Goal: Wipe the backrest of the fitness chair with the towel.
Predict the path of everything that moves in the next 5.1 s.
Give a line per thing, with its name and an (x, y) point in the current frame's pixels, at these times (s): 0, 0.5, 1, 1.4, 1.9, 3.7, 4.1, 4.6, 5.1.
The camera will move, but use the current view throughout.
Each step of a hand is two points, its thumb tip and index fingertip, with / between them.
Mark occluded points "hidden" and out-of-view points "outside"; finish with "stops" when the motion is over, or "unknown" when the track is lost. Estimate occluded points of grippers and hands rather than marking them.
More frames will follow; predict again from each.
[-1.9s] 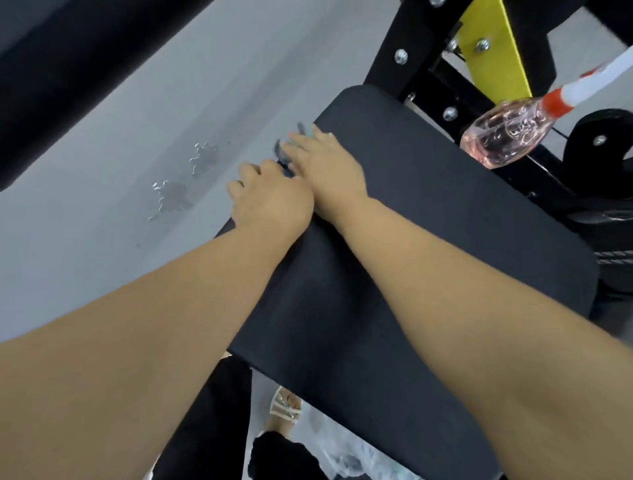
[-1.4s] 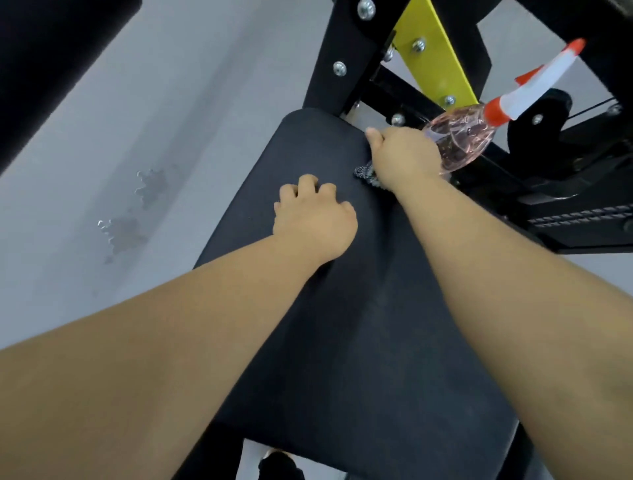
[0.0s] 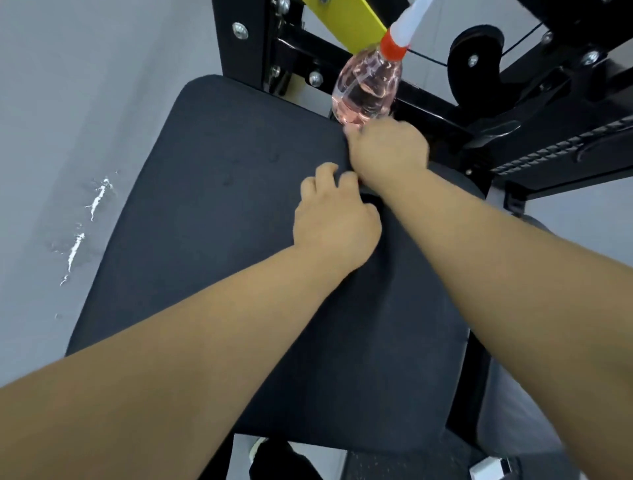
teal towel: (364, 184) (467, 232) (468, 232) (444, 239) (453, 347) (250, 389) (221, 414) (127, 394) (99, 359)
left hand: (359, 194)/(351, 170) (444, 276)/(427, 218) (440, 282)/(425, 221) (417, 334)/(403, 275) (400, 378)/(401, 329) (183, 408)/(192, 406) (258, 398)/(291, 413) (96, 381)/(170, 353) (68, 376)/(98, 355)
right hand: (363, 130)/(362, 132) (482, 171)/(478, 185) (454, 239)/(493, 215) (466, 232)/(493, 210) (442, 354)/(481, 335) (311, 415)/(304, 385) (245, 433)/(224, 452) (211, 401)/(216, 366) (169, 361)/(175, 334)

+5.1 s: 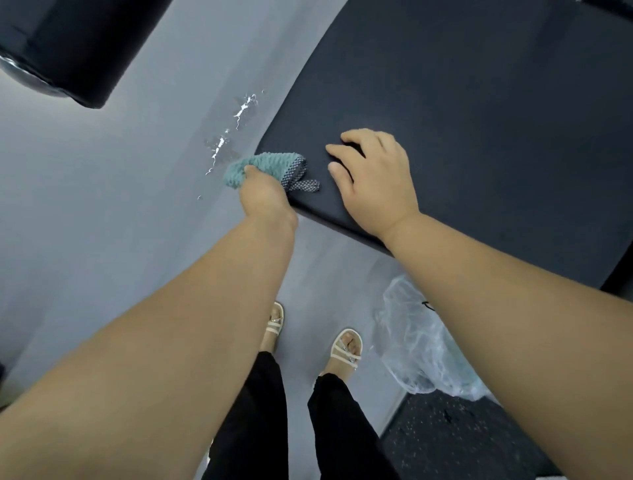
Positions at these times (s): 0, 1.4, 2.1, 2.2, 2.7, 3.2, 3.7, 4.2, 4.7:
teal towel: (271, 168) (280, 141) (339, 55) (371, 24) (321, 118) (366, 112) (603, 98) (592, 76) (522, 28)
left hand: (255, 166)/(267, 171) (281, 124)/(283, 127) (340, 29)/(332, 24) (371, 2)/outside (320, 126)/(325, 96) (301, 109)/(333, 78) (407, 131)/(402, 102) (393, 122)/(405, 108) (352, 52)/(353, 35)
right hand: (336, 162)/(336, 154) (336, 158)/(338, 153) (388, 68)/(385, 88) (388, 69)/(387, 88) (415, 56)/(412, 65) (334, 135)/(364, 97) (564, 129)/(594, 99) (565, 113)/(578, 90) (528, 74)/(541, 19)

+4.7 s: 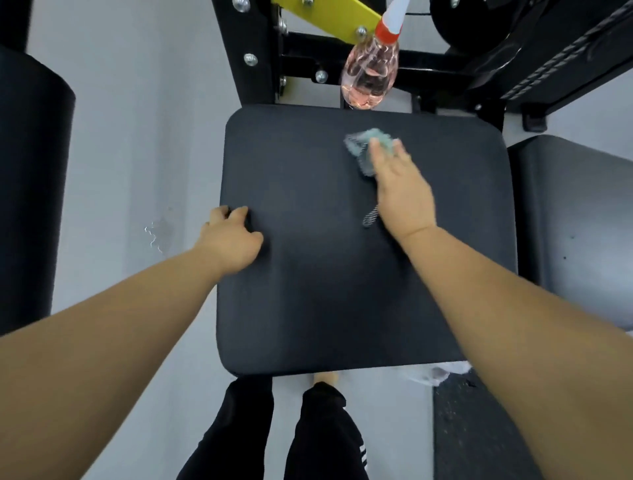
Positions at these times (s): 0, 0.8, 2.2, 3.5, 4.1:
teal towel: (368, 150) (330, 111) (326, 319) (396, 116) (402, 107)
left hand: (253, 232)/(243, 205) (253, 225)/(249, 216) (271, 311)/(268, 298) (306, 137)/(306, 126) (386, 83)/(342, 51)
right hand: (390, 180)/(377, 141) (346, 138)/(336, 110) (343, 320)/(322, 307) (406, 137)/(408, 120) (407, 131)/(402, 118)

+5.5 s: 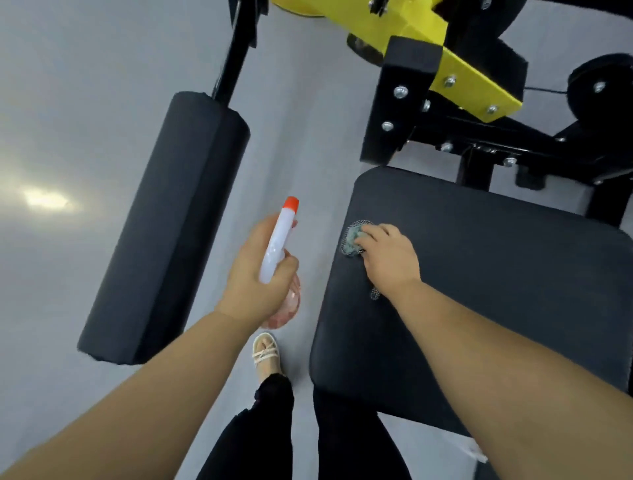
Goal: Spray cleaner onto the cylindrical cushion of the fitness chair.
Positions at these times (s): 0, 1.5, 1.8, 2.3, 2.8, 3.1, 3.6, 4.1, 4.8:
teal towel: (355, 239) (254, 295) stops
pink spray bottle: (280, 282) (211, 361) (228, 366) (257, 280) (256, 241) (253, 257) (248, 338) (247, 314) (253, 259)
black cylindrical cushion: (166, 228) (166, 228) (169, 222) (156, 231) (168, 230) (156, 227) (166, 227) (151, 231) (156, 236)
left hand: (291, 249)/(290, 213) (65, 335)/(70, 299) (79, 353)/(92, 316) (100, 368)/(103, 328) (107, 344)/(97, 303) (120, 352)/(122, 320) (96, 362)/(86, 316) (114, 377)/(103, 333) (99, 368)/(98, 330)
right hand: (366, 254)/(357, 240) (86, 342)/(109, 323) (114, 348)/(121, 339) (166, 247)/(164, 239) (169, 197)/(167, 188) (161, 215)/(170, 196) (135, 317)/(141, 293) (131, 291)/(144, 275) (159, 218)/(162, 201)

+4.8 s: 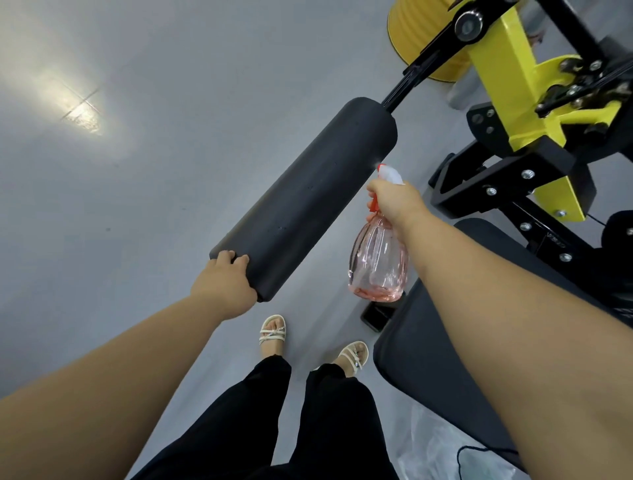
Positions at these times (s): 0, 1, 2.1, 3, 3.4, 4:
pink spray bottle: (379, 247) (345, 304) (367, 238) (361, 293) (331, 306) (376, 229)
left hand: (249, 282)/(246, 250) (242, 282)/(238, 249) (260, 279)/(264, 243) (237, 300)/(242, 262) (235, 270)/(236, 254) (261, 268)/(262, 246)
right hand: (370, 189)/(368, 176) (299, 250)/(296, 233) (340, 183)/(344, 188) (327, 239)/(326, 231) (285, 249)/(280, 232) (359, 177)/(358, 170)

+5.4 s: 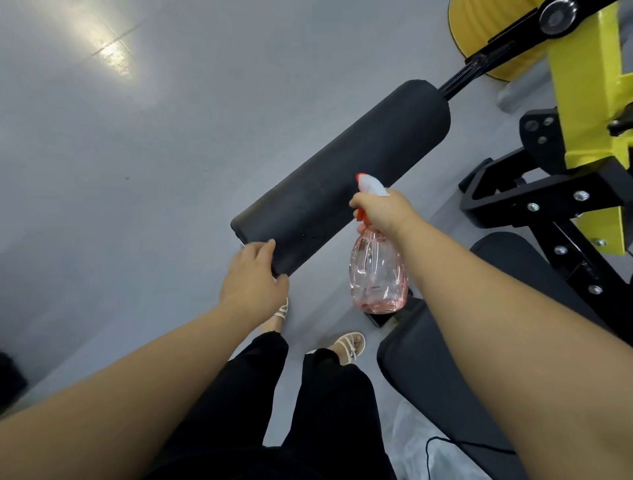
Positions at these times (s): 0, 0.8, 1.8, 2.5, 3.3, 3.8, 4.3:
pink spray bottle: (377, 260) (379, 267) (378, 258) (431, 260) outside (624, 290) (619, 289)
black cylindrical cushion: (342, 174) (343, 180) (338, 183) (329, 158) stops
left hand: (281, 267)/(269, 232) (271, 238)/(265, 204) (279, 243)/(276, 207) (428, 288)/(425, 231) (564, 296)/(549, 260) (524, 292)/(509, 273) (517, 287)/(507, 266)
right hand: (355, 202)/(354, 203) (353, 211)/(349, 192) (356, 196)/(355, 195) (435, 200)/(434, 197) outside outside/(630, 285) (610, 280)/(632, 297)

